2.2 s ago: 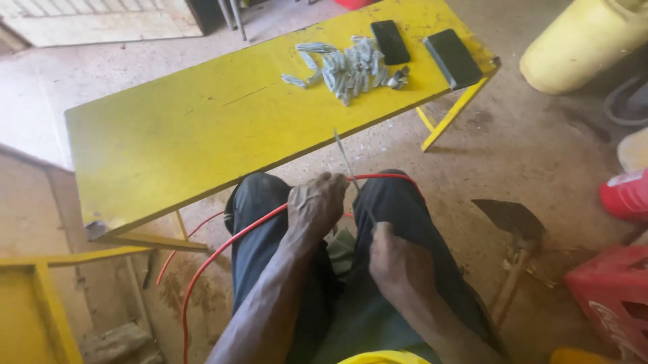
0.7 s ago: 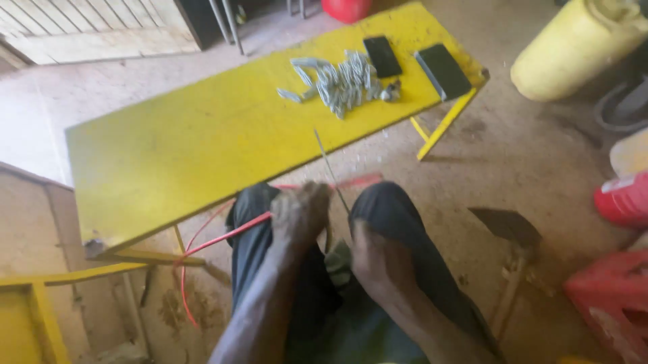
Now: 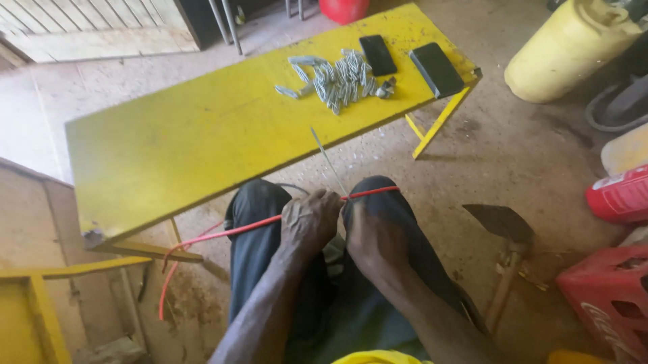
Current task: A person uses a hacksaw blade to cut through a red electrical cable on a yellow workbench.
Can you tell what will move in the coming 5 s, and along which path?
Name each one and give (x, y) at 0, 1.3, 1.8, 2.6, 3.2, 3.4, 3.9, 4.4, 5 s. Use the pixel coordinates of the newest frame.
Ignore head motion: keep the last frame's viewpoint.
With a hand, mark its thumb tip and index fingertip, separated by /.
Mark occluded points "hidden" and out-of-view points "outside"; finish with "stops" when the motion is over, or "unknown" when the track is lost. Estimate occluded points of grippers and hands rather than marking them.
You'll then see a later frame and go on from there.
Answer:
hacksaw blade: (330, 166) (333, 188) (320, 171) (314, 168) (330, 192) (327, 156) (332, 183) (332, 173) (319, 155)
long red electrical cable: (344, 199) (327, 182) (330, 186) (331, 187) (327, 185) (343, 191) (333, 181) (339, 183) (340, 192)
left hand: (335, 203)/(333, 209) (319, 188)/(316, 195) (318, 202)/(316, 199) (328, 203)/(324, 198) (321, 203)/(315, 196) (331, 206)/(327, 201) (322, 191)/(318, 196) (331, 195)/(326, 194) (332, 205)/(328, 199)
right hand: (351, 221)/(358, 219) (364, 251)/(371, 252) (344, 224)/(355, 226) (350, 217)/(352, 215) (356, 243)/(362, 242) (339, 208)/(348, 205) (360, 241)/(363, 245) (363, 229)/(369, 229) (347, 207)/(351, 203)

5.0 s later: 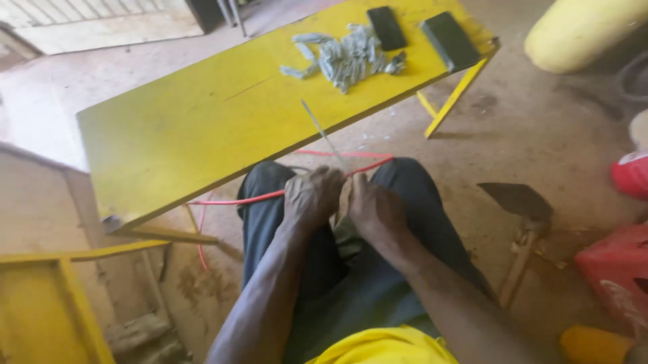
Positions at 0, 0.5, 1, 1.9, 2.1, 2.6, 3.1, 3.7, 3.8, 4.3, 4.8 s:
hacksaw blade: (326, 138) (356, 92) (326, 89) outside outside outside (255, 116) (356, 47) (355, 49) (303, 111) (264, 181)
long red electrical cable: (348, 175) (340, 171) (336, 194) (356, 93) (315, 77) (299, 118) (297, 189) (297, 143) (299, 145) (298, 175) (309, 227)
left hand: (341, 188)/(337, 183) (330, 180)/(327, 179) (324, 208)/(319, 199) (328, 103)/(322, 102) (284, 87)/(280, 83) (268, 104)/(262, 123) (268, 203)/(273, 181) (275, 137)/(292, 145) (275, 140)/(288, 142) (274, 179)/(292, 190) (285, 235)/(296, 222)
right hand: (355, 190)/(360, 187) (385, 164)/(386, 170) (367, 162)/(371, 183) (400, 72)/(375, 84) (363, 74)/(349, 96) (327, 142)/(308, 163) (322, 190)/(318, 203) (320, 167)/(300, 182) (322, 165)/(300, 179) (326, 176)/(321, 193) (331, 229)/(316, 234)

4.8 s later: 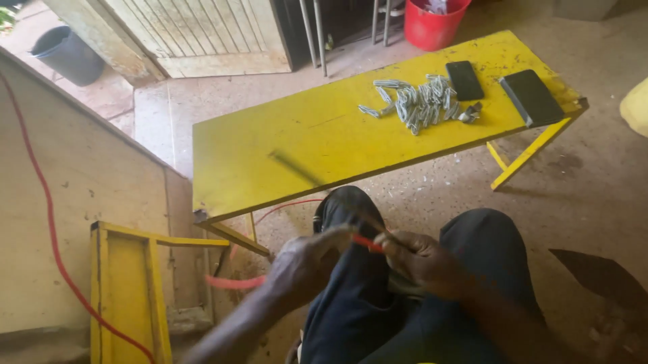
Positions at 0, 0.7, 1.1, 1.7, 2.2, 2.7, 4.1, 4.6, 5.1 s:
hacksaw blade: (332, 194) (337, 147) (322, 213) (377, 161) (387, 162) (397, 164) (379, 157) (341, 169) (367, 155)
long red electrical cable: (366, 242) (344, 218) (358, 243) (349, 226) (374, 257) (358, 223) (352, 247) (362, 229) (363, 211)
left hand: (344, 243)/(355, 234) (329, 212)/(340, 200) (338, 251)/(345, 234) (335, 224)/(344, 208) (345, 259)/(361, 247) (343, 220)/(361, 213) (333, 226)/(335, 237) (320, 236)/(333, 233) (348, 194)/(352, 184)
right hand: (386, 248)/(370, 250) (359, 235)/(345, 231) (381, 248)/(370, 254) (362, 246)/(347, 238) (391, 252)/(390, 281) (376, 241)/(359, 258) (397, 209)/(395, 220) (389, 217)/(379, 236) (394, 226)/(375, 243)

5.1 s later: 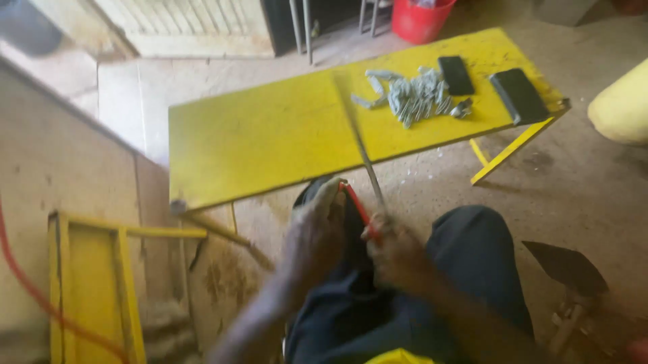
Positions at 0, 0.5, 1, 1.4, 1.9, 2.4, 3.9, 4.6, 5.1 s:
hacksaw blade: (362, 150) (386, 157) (382, 151) (408, 158) (376, 124) (419, 136) (389, 186) (399, 174) (442, 136)
long red electrical cable: (358, 207) (363, 214) (353, 218) (367, 227) (384, 219) (372, 222) (382, 252) (393, 240) (410, 208)
short red cable piece: hidden hidden hidden hidden hidden hidden (216, 295) (156, 300) (214, 280)
left hand: (345, 190)/(347, 179) (344, 202)/(353, 210) (339, 204)/(349, 219) (339, 222)/(346, 231) (336, 238)/(337, 225) (339, 226)/(350, 236) (153, 210)/(175, 221) (36, 308)/(101, 307) (278, 271)/(284, 264)
right hand: (388, 223)/(369, 240) (378, 214)/(362, 237) (364, 231)/(355, 247) (397, 220)/(385, 233) (423, 191)/(429, 206) (404, 211)/(397, 220) (411, 258)/(407, 287) (414, 245)/(408, 269) (436, 231)/(416, 234)

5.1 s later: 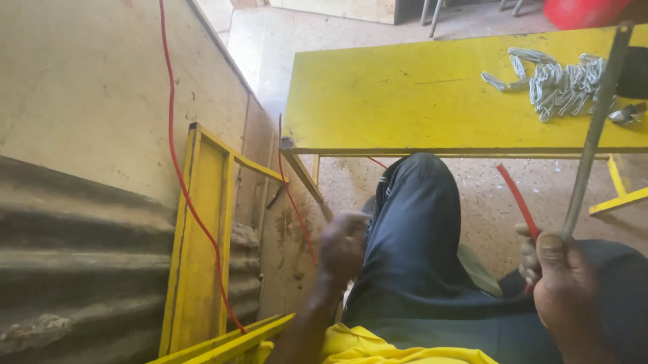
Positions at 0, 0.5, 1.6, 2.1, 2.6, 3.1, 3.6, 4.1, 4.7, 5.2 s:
hacksaw blade: (595, 131) (554, 99) (618, 71) outside (422, 73) (552, 120) (569, 142) (501, 154) (539, 162) (491, 178)
long red electrical cable: (520, 202) (452, 203) (467, 160) (441, 144) (463, 164) (486, 181) (498, 185) (505, 167) (538, 194) (492, 184)
left hand: (361, 223)/(368, 219) (488, 230)/(494, 238) (350, 116)/(378, 118) (202, 113)/(236, 122) (445, 189)/(446, 147) (444, 181)/(429, 184) (469, 190)/(470, 185) (489, 170)/(473, 175) (522, 194)/(506, 198) (474, 189)/(466, 194)
right hand: (546, 234)/(517, 231) (523, 207)/(501, 189) (614, 187)/(579, 195) outside/(599, 156) (485, 157)/(478, 167) (563, 179)/(546, 191) (576, 182)/(578, 194) (518, 215)/(513, 232) (553, 242)/(554, 215) (507, 242)/(504, 213)

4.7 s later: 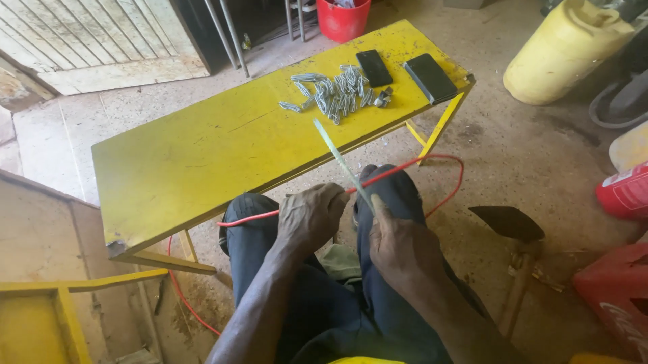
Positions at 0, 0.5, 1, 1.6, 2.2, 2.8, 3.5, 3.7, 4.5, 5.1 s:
hacksaw blade: (343, 165) (323, 190) (307, 156) (276, 141) (275, 127) (266, 131) (266, 128) (267, 131) (271, 144) (262, 129)
long red electrical cable: (356, 188) (331, 192) (306, 156) (303, 140) (318, 136) (303, 135) (323, 124) (341, 126) (302, 136) (295, 130)
left hand: (345, 195)/(340, 201) (319, 203)/(318, 208) (287, 162)/(286, 169) (276, 147)/(276, 151) (279, 154)/(280, 156) (275, 144)/(277, 154) (272, 160)/(267, 152) (255, 149)/(260, 152) (268, 151)/(273, 157) (268, 144)/(269, 152)
right hand: (380, 222)/(376, 198) (357, 237)/(347, 213) (340, 209)/(331, 183) (304, 195)/(295, 164) (295, 176)/(294, 160) (297, 177)/(290, 151) (287, 193)/(281, 161) (279, 179)/(278, 150) (288, 185)/(283, 157) (282, 180)/(282, 146)

